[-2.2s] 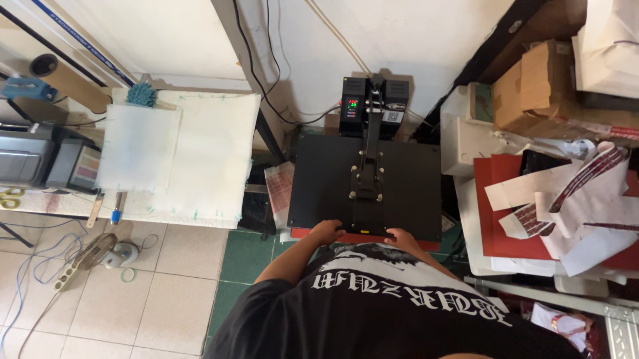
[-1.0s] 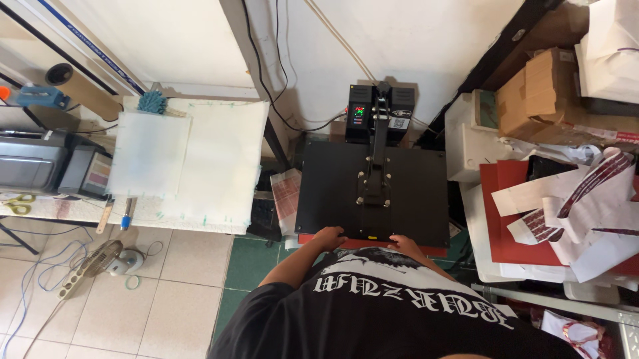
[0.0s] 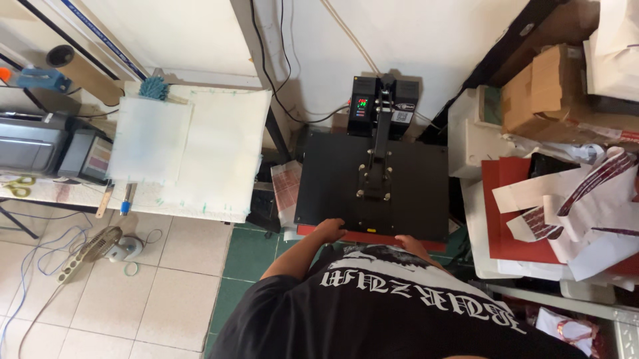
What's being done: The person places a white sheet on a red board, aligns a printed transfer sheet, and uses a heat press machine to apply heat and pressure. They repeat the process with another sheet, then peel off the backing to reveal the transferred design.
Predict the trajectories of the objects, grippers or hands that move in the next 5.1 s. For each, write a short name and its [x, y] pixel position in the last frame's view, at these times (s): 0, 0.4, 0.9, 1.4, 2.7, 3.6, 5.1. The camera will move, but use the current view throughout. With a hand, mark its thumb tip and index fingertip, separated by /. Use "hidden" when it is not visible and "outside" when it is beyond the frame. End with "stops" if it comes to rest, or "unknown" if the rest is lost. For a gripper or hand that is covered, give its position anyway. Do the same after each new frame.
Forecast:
left hand: [350, 231]/[346, 220] [353, 236]/[349, 226] [362, 243]/[358, 234] [357, 241]/[349, 231] [361, 240]/[357, 229] [368, 236]/[365, 223] [365, 252]/[360, 238]
right hand: [388, 243]/[393, 232] [392, 243]/[395, 231] [393, 243]/[391, 231] [378, 232]/[373, 221] [395, 243]/[396, 229] [399, 241]/[403, 230] [400, 248]/[398, 237]

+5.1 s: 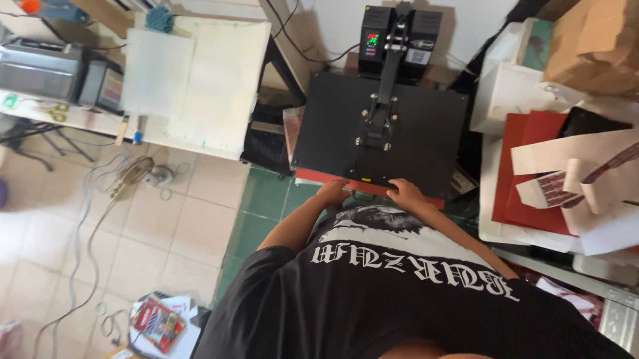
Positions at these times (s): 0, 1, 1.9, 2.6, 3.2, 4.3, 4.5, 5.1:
left hand: [352, 193]/[350, 179] [362, 202]/[359, 187] [343, 202]/[344, 187] [344, 205]/[347, 190] [343, 200]/[342, 185] [344, 203]/[344, 189] stops
right hand: [387, 192]/[389, 180] [398, 200]/[401, 187] [372, 208]/[380, 194] [370, 213]/[381, 199] [369, 209]/[380, 193] [366, 211]/[382, 191] [368, 210]/[381, 192] [374, 203]/[381, 189]

